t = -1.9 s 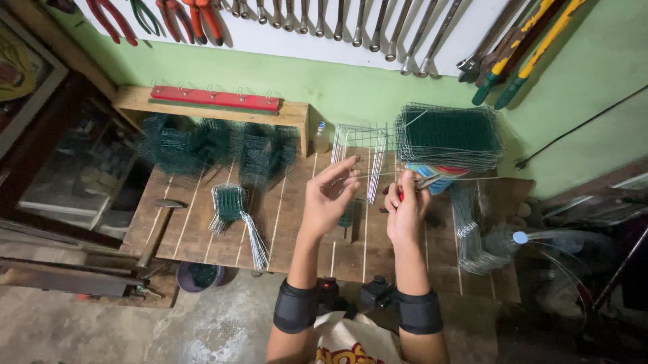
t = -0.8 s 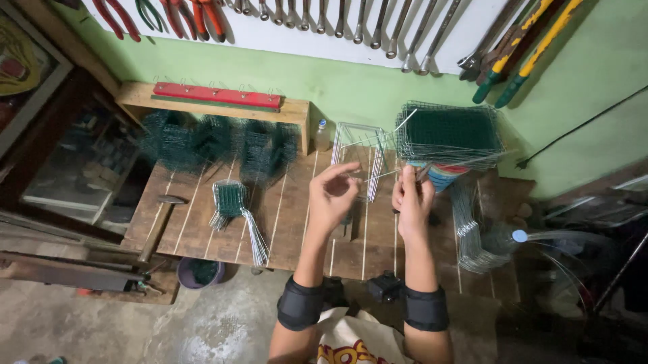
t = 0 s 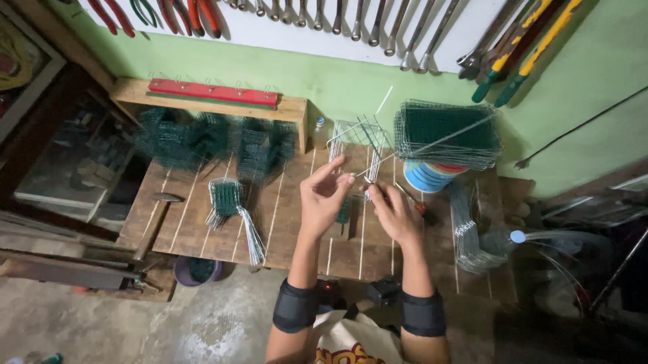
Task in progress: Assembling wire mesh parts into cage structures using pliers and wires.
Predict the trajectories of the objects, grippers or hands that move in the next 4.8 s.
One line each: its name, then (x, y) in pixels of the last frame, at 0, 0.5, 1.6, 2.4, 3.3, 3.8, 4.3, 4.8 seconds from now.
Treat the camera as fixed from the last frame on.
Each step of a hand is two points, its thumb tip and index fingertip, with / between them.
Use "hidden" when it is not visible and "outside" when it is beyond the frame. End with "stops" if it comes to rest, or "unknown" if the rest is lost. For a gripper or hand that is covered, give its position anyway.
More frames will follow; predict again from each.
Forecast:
red-handled pliers: (373, 190) (339, 182) (326, 179) (321, 184) (308, 186) (309, 183) (338, 185) (349, 190)
bent wire frame with green mesh: (364, 148) (341, 146) (313, 150) (314, 156) (313, 153) (308, 148) (306, 150) (307, 157)
left hand: (352, 181)/(345, 157) (325, 176)/(319, 159) (291, 186)/(288, 162) (294, 193)/(291, 167) (291, 180)/(289, 163) (289, 176)/(287, 162) (288, 179)/(284, 161) (290, 181)/(284, 157)
right hand: (372, 188)/(367, 187) (338, 182)/(340, 190) (306, 184)/(319, 174) (300, 190)/(317, 182) (301, 183)/(306, 183) (304, 182)/(314, 185) (327, 175)/(326, 173) (340, 175)/(338, 177)

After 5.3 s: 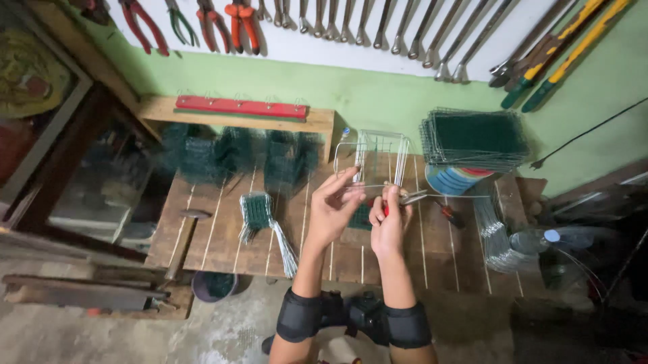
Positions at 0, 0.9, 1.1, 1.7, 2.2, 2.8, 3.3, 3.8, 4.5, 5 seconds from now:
red-handled pliers: (402, 201) (392, 204) (395, 203) (374, 200) (357, 195) (360, 193) stops
bent wire frame with green mesh: (369, 165) (361, 167) (363, 171) (351, 162) (351, 161) (354, 164) (356, 162) (357, 162) (354, 165) (345, 160)
left hand: (362, 196)/(357, 168) (353, 188)/(347, 170) (357, 193)/(354, 178) (348, 188)/(342, 168) (351, 189)/(345, 170) (353, 184)/(347, 172) (356, 183)/(352, 171) (353, 180)/(352, 169) (347, 181)/(347, 170) (342, 185)/(337, 169)
right hand: (393, 187)/(385, 189) (383, 190)/(376, 191) (387, 191)/(379, 193) (365, 200)/(361, 202) (361, 191)/(349, 188) (363, 190)/(363, 195) (367, 189)/(359, 203) (364, 187)/(366, 198) (359, 185)/(353, 201) (350, 186)/(356, 184)

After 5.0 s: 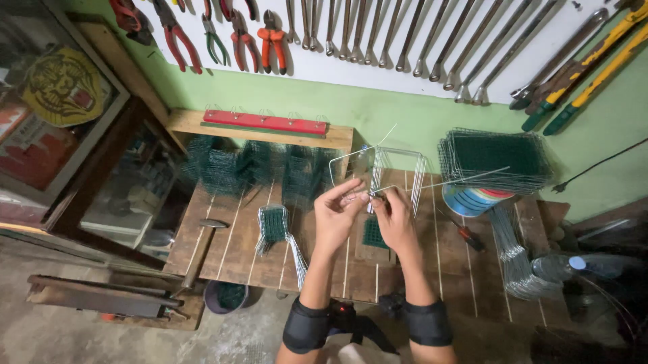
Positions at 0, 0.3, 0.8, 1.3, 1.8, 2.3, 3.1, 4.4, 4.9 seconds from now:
red-handled pliers: (382, 200) (389, 187) (396, 181) (397, 186) (383, 191) (401, 183) (402, 186) (417, 197) (440, 187)
bent wire frame with green mesh: (369, 171) (376, 166) (383, 169) (384, 167) (379, 171) (384, 166) (388, 166) (380, 178) (394, 185)
left hand: (364, 195)/(360, 179) (370, 196)/(365, 178) (379, 197)/(375, 179) (385, 196)/(378, 179) (378, 190)/(375, 178) (376, 189)/(373, 169) (384, 196)/(380, 175) (373, 197)/(363, 176) (374, 197)/(370, 183)
right hand: (373, 196)/(378, 195) (376, 191)/(385, 179) (385, 196)/(388, 173) (391, 193)/(392, 182) (384, 193)/(385, 203) (390, 192)/(399, 177) (390, 198)/(402, 182) (408, 189)/(402, 193) (423, 180)/(414, 179)

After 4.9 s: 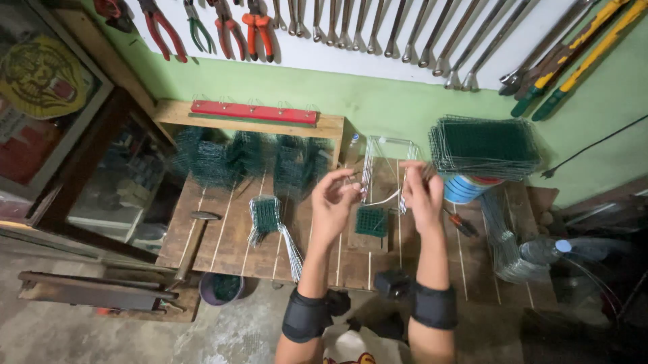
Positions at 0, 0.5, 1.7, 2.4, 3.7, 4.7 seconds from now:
red-handled pliers: (425, 177) (410, 195) (430, 196) (427, 200) (416, 191) (412, 189)
bent wire frame with green mesh: (381, 176) (382, 170) (401, 169) (401, 175) (402, 160) (404, 164)
left hand: (360, 188)/(357, 174) (372, 198)/(367, 174) (390, 192)/(382, 177) (391, 197)/(384, 187) (402, 186)/(397, 163) (407, 185)/(408, 167)
right hand: (409, 170)/(400, 170) (395, 187)/(396, 198) (414, 187)/(412, 196) (416, 191)/(415, 200) (414, 195)/(412, 194) (415, 188)/(402, 203)

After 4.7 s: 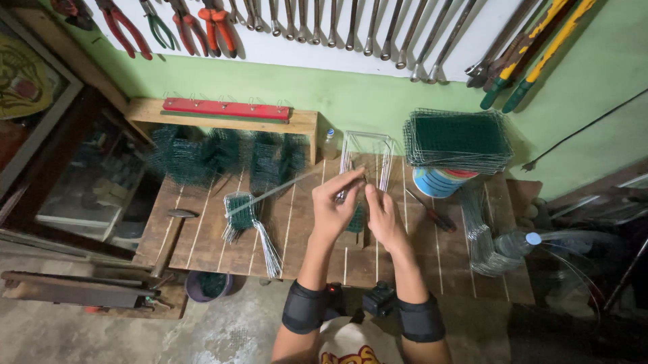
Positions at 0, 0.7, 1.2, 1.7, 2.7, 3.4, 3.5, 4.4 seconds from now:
red-handled pliers: (369, 187) (379, 182) (384, 172) (377, 170) (377, 176) (388, 166) (388, 167) (404, 172)
bent wire frame with green mesh: (356, 163) (366, 157) (368, 155) (364, 149) (362, 145) (367, 147) (371, 144) (377, 133)
left hand: (357, 184)/(357, 166) (358, 185)/(352, 157) (364, 180)/(363, 152) (360, 175)/(353, 149) (356, 170)/(348, 146) (367, 173)/(366, 145) (369, 171)/(366, 141) (373, 166)/(364, 131)
right hand: (370, 187)/(361, 202) (369, 182)/(375, 174) (371, 183)/(378, 159) (364, 177)/(373, 159) (371, 172)/(375, 172) (374, 177)/(383, 164) (375, 172)/(385, 163) (398, 178)/(388, 171)

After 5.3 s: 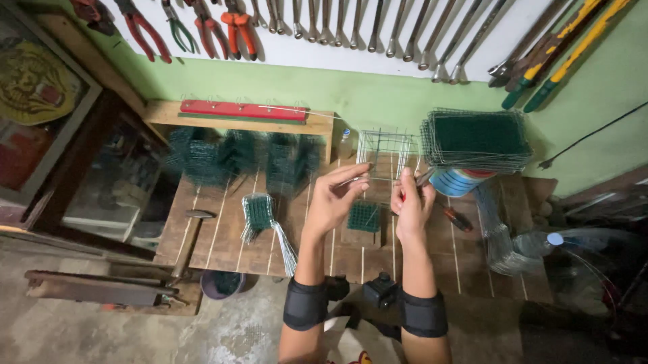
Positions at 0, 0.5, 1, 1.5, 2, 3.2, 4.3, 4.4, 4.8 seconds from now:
red-handled pliers: (417, 182) (399, 187) (380, 190) (380, 193) (381, 190) (378, 185) (384, 194) (385, 195) (391, 199)
bent wire frame with green mesh: (385, 154) (374, 155) (365, 159) (364, 159) (363, 159) (356, 159) (359, 162) stops
left hand: (364, 187)/(367, 167) (352, 184)/(349, 167) (333, 182)/(321, 164) (327, 180)/(320, 172) (333, 186)/(330, 174) (330, 188)/(325, 163) (337, 194)/(332, 190) (340, 194)/(333, 192) (344, 196)/(335, 190)
right hand: (406, 170)/(402, 186) (387, 173)/(381, 187) (367, 177)/(363, 193) (368, 181)/(362, 193) (370, 177)/(365, 193) (364, 175)/(361, 191) (372, 180)/(367, 180) (371, 181)/(367, 186) (378, 184)/(372, 190)

